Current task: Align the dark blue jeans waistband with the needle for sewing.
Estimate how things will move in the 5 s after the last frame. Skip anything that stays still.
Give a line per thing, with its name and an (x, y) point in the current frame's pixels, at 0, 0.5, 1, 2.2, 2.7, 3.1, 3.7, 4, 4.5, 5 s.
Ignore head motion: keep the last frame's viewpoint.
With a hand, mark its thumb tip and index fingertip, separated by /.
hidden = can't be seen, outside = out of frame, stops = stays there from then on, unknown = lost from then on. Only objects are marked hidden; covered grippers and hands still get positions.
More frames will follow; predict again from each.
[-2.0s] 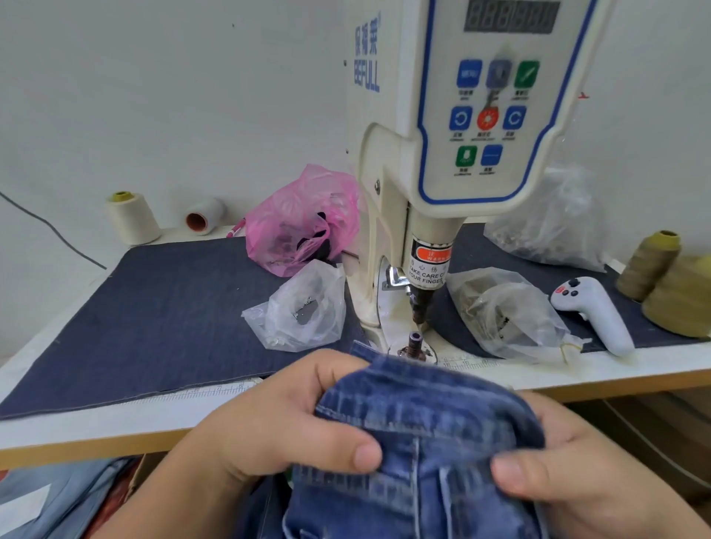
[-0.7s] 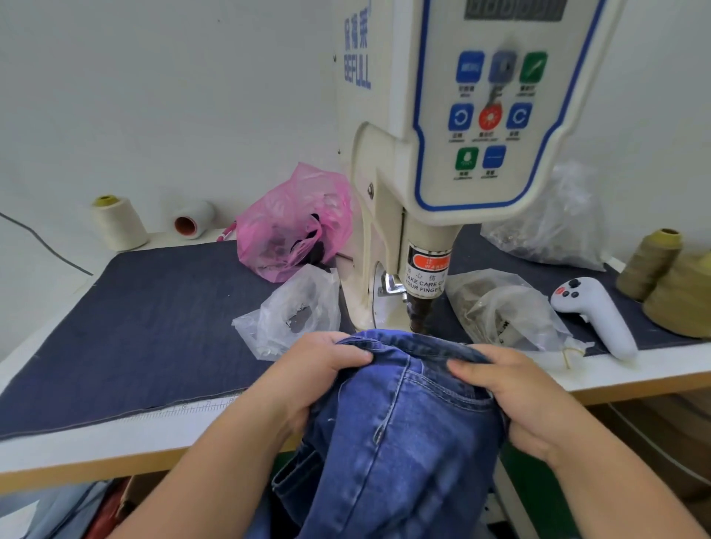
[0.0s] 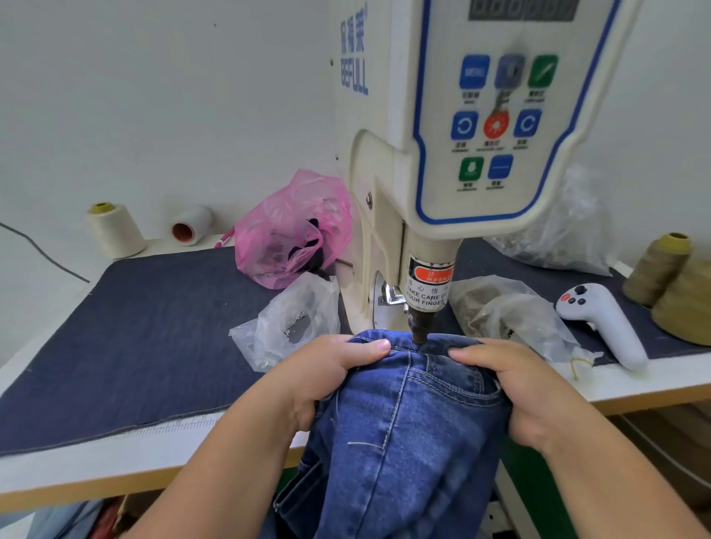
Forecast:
dark blue jeans: (402, 439) (400, 424) (404, 429) (402, 437) stops
left hand: (389, 351)/(399, 363) (391, 343)/(401, 338) (402, 356)/(411, 342) (400, 356)/(410, 345) (402, 355)/(410, 345) (404, 357)/(413, 346) (403, 358)/(413, 345) (398, 361)/(410, 347) stops
right hand: (451, 363)/(426, 347) (443, 343)/(424, 333) (441, 333)/(441, 327) (445, 331)/(446, 331) stops

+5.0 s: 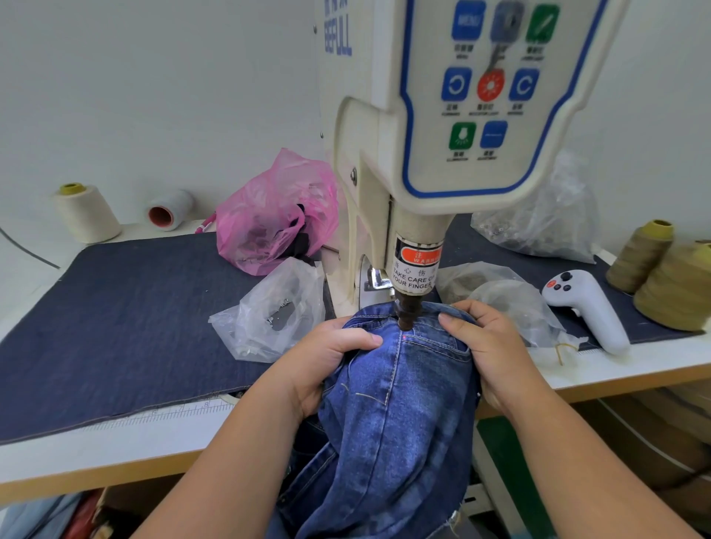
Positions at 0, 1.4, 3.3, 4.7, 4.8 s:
dark blue jeans: (389, 425) (394, 433) (125, 325) (136, 326) (136, 326)
left hand: (382, 348)/(393, 337) (384, 353)/(403, 332) (119, 213)/(88, 234) (270, 310)/(279, 308) (269, 314)/(279, 307)
right hand: (433, 318)/(437, 317) (445, 332)/(452, 323) (389, 380)/(384, 369) (489, 323)/(477, 328) (486, 323)/(472, 323)

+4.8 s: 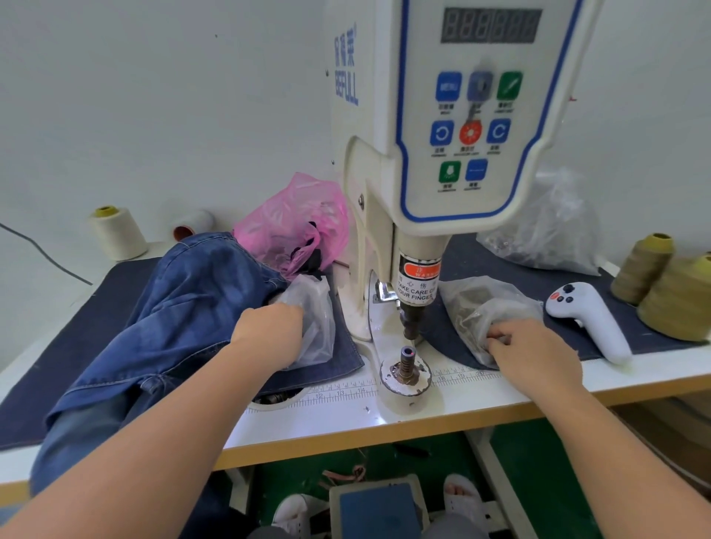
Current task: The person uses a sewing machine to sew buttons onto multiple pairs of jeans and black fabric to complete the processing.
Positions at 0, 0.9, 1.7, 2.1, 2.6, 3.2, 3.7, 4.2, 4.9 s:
left hand: (285, 325)/(293, 319) (296, 309)/(299, 318) (275, 319)/(283, 311) (292, 303)/(291, 300) (312, 298)/(310, 306) (384, 327)/(393, 326) (401, 345)/(388, 324) (400, 342)/(391, 314) (403, 343)/(400, 308)
right hand: (491, 333)/(478, 334) (503, 324)/(503, 341) (501, 329)/(501, 344) stops

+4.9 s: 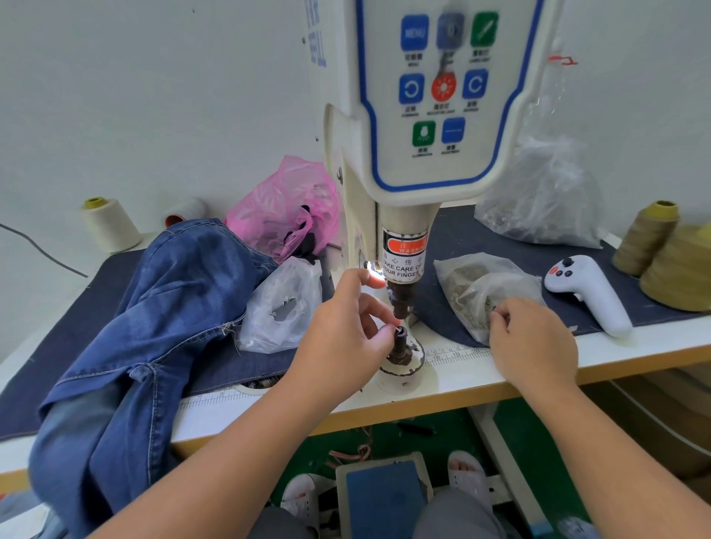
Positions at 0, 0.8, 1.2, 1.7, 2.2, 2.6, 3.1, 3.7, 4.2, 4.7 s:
dark blue jeans: (158, 330) (158, 330) (158, 330) (158, 330) (158, 330) (158, 330) (158, 330) (169, 335) (103, 355) (238, 485)
small metal rivet cap: hidden hidden (406, 334) (398, 324) (399, 321) hidden hidden hidden hidden hidden
left hand: (394, 323)/(387, 287) (380, 319)/(383, 321) (403, 336)/(405, 345) (386, 329)/(401, 329) (378, 327)/(393, 325) (356, 327)/(370, 322) (309, 310)/(322, 309) (207, 270)/(177, 265) (124, 243)/(75, 210) (306, 402)/(310, 319)
right hand: (501, 308)/(495, 326) (454, 316)/(445, 313) (401, 339)/(411, 323) (396, 327)/(417, 308) (396, 329)/(416, 316) (394, 327)/(412, 312) (401, 335)/(417, 317) (414, 346)/(414, 330) (362, 373)/(359, 375) (357, 385)/(358, 316)

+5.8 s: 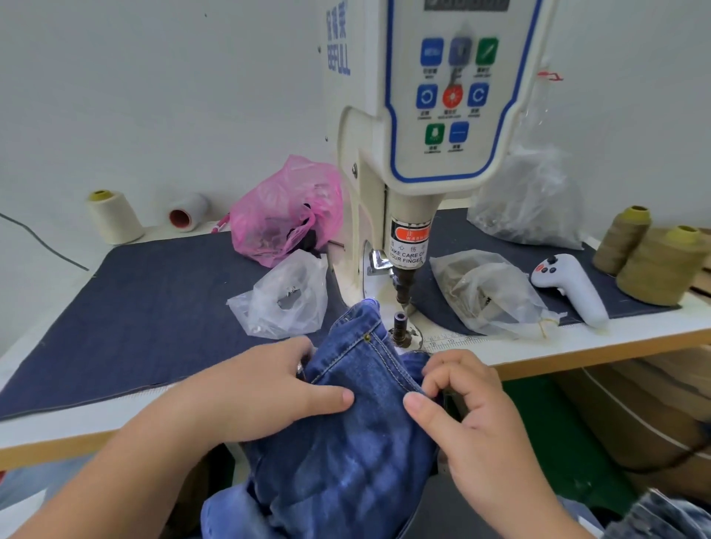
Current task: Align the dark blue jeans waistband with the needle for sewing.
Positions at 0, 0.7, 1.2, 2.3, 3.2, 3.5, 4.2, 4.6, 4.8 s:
dark blue jeans: (344, 439) (364, 434) (375, 397) (372, 393) (373, 388) (375, 390) (374, 398) stops
left hand: (358, 397)/(336, 376) (397, 353)/(397, 391) (384, 316)/(384, 323) (388, 326)/(386, 329) (383, 314)/(384, 316) (384, 313)/(386, 322) (389, 316)/(385, 326) stops
right hand: (400, 403)/(421, 413) (427, 364)/(437, 370) (411, 315)/(415, 319) (426, 327)/(442, 322) (424, 310)/(443, 313) (426, 306)/(445, 304) (427, 309)/(447, 305) (429, 311)/(453, 313) (429, 312)/(452, 314)

